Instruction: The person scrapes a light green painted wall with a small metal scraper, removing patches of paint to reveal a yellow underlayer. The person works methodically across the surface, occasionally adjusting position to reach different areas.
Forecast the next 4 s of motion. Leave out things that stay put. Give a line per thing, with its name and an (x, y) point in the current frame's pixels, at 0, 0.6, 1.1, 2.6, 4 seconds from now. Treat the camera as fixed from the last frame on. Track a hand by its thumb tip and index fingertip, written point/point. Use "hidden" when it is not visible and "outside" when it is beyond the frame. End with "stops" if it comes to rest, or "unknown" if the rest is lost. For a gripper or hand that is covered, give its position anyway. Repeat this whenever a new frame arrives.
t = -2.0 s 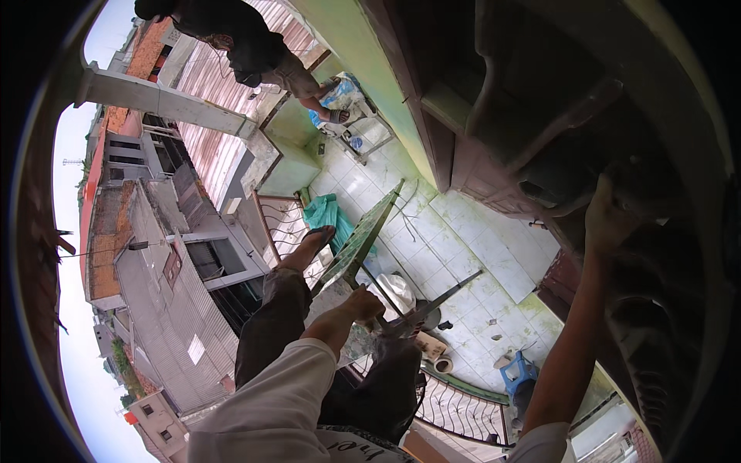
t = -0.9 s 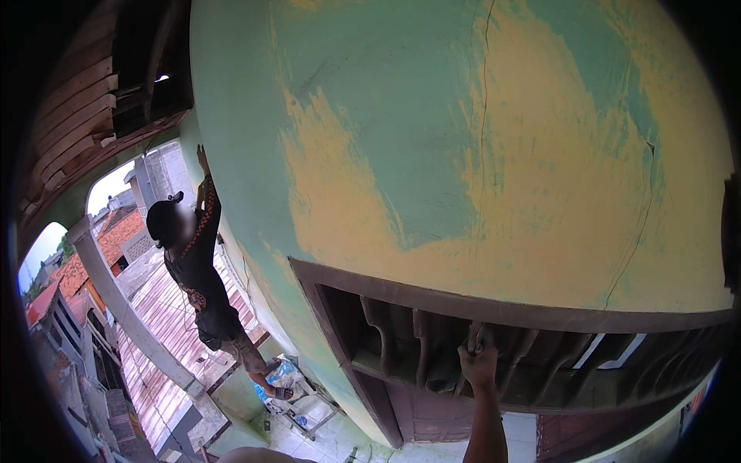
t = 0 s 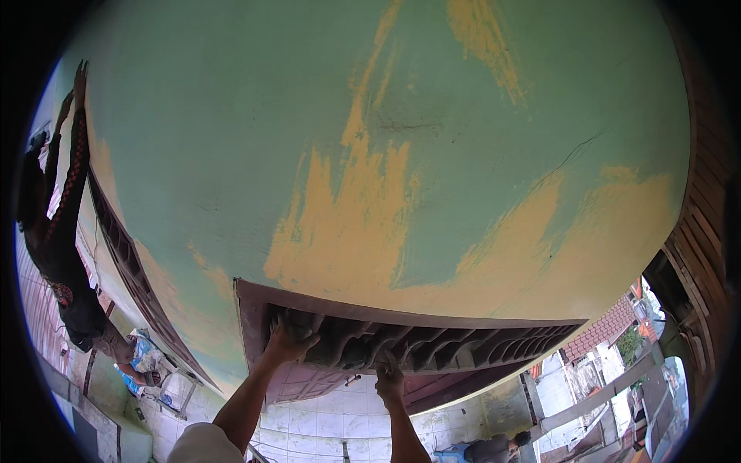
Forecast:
small metal scraper: (388, 361) outside (509, 199) (515, 154) (442, 195)
left hand: (313, 347)/(290, 311) (334, 315)/(333, 299) (340, 313)/(344, 300) (366, 8)/outside (326, 18)/(354, 9)
right hand: (373, 367)/(379, 357) (368, 461)/(378, 449) (488, 225)/(503, 196) (500, 170)/(499, 144) (438, 192)/(448, 164)

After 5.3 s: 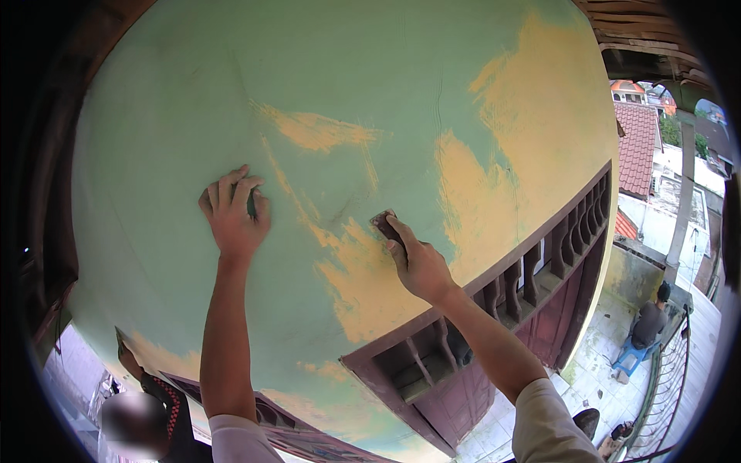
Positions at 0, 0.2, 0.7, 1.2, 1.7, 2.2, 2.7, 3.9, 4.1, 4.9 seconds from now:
small metal scraper: (389, 230) (395, 239) (393, 209) (389, 195) (397, 207) (398, 214) (397, 178) (390, 162) (393, 220) (377, 212)
right hand: (391, 248)/(395, 221) (393, 250)/(391, 229) (394, 228)/(389, 206) (392, 216)/(386, 196) (395, 221)/(390, 202) (397, 232)/(391, 208) (398, 200)/(392, 177) (391, 185)/(387, 169) (392, 229)/(386, 211) (374, 217)/(370, 199)

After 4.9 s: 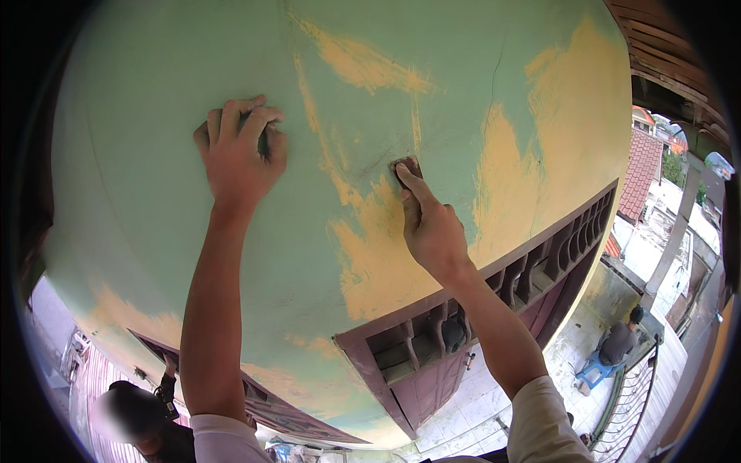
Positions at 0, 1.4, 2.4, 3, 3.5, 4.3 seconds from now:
small metal scraper: (409, 176) (462, 182) (477, 139) (448, 230) (449, 218) (428, 245)
left hand: (263, 130)/(273, 121) (248, 130)/(263, 118) (247, 125)/(260, 114) (250, 125)/(264, 116) (242, 128)/(255, 121) (242, 126)/(254, 118)
right hand: (406, 181)/(401, 161) (456, 213)/(455, 194) (468, 168)/(465, 147) (445, 228)/(447, 208) (437, 235)/(452, 219) (420, 268)/(429, 247)

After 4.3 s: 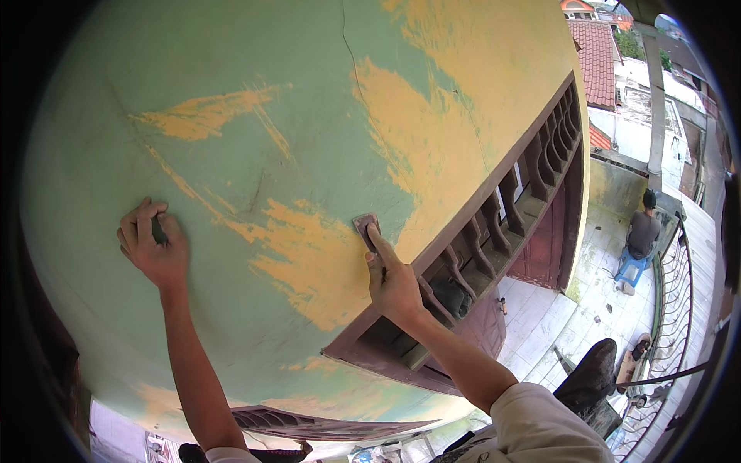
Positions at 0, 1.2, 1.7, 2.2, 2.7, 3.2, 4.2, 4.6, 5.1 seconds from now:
small metal scraper: (369, 234) (376, 230) (382, 204) (393, 178) (400, 215) (402, 201) (392, 197) (386, 212) (383, 219)
right hand: (369, 260)/(372, 234) (379, 247)/(377, 219) (385, 223)/(385, 198) (394, 205)/(392, 182) (404, 238)/(399, 212) (405, 226)/(400, 197) (392, 223)/(388, 193) (388, 240)/(382, 212) (385, 238)/(380, 212)

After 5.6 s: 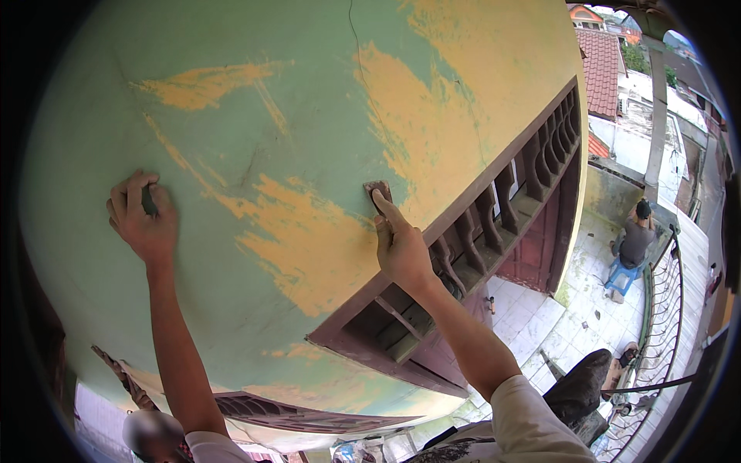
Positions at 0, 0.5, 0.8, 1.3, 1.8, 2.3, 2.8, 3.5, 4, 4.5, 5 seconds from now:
small metal scraper: (380, 200) (383, 180) (378, 207) (392, 208) (393, 228) (394, 220) (400, 205) (395, 223) (401, 188) (394, 184) (384, 208)
left hand: (148, 190)/(151, 178) (147, 192)/(150, 180) (149, 190)/(152, 178) (146, 192)/(149, 179) (141, 191)/(145, 178) (141, 196)/(145, 182) (139, 194)/(144, 182) (135, 193)/(139, 182) (154, 190)/(157, 173) (245, 208)/(262, 178) (243, 208)/(259, 184)
right hand: (379, 217)/(377, 190) (379, 210)/(378, 187) (377, 227)/(376, 203) (385, 234)/(385, 211) (392, 247)/(390, 221) (391, 241)/(390, 210) (398, 224)/(395, 199) (394, 246)/(394, 212) (389, 234)/(390, 194) (385, 239)/(383, 205) (379, 238)/(379, 215)

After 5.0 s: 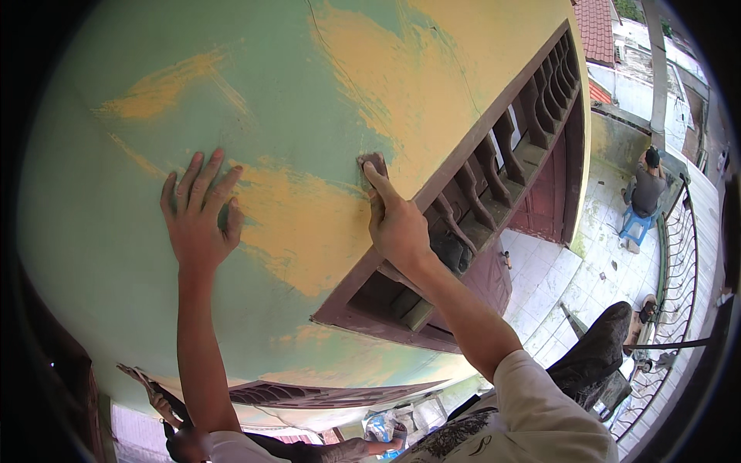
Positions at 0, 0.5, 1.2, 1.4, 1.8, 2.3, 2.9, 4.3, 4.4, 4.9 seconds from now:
small metal scraper: (374, 172) (371, 216) (380, 159) (383, 189) (378, 165) (380, 192) (378, 160) (374, 116) (373, 135) (375, 146)
left hand: (224, 198)/(236, 169) (213, 195)/(216, 167) (210, 197)/(211, 170) (211, 196)/(211, 168) (210, 196)/(211, 168) (209, 195)/(212, 168) (211, 195)/(216, 173) (218, 203)/(223, 180) (219, 202)/(224, 177) (222, 198)/(218, 163)
right hand: (373, 205)/(370, 180) (375, 236)/(368, 203) (387, 205)/(377, 157) (390, 216)/(377, 174) (386, 207)/(374, 164) (391, 203)/(379, 158) (384, 187)/(373, 142) (382, 169)/(367, 122) (381, 176)/(368, 129) (385, 177)/(372, 132)

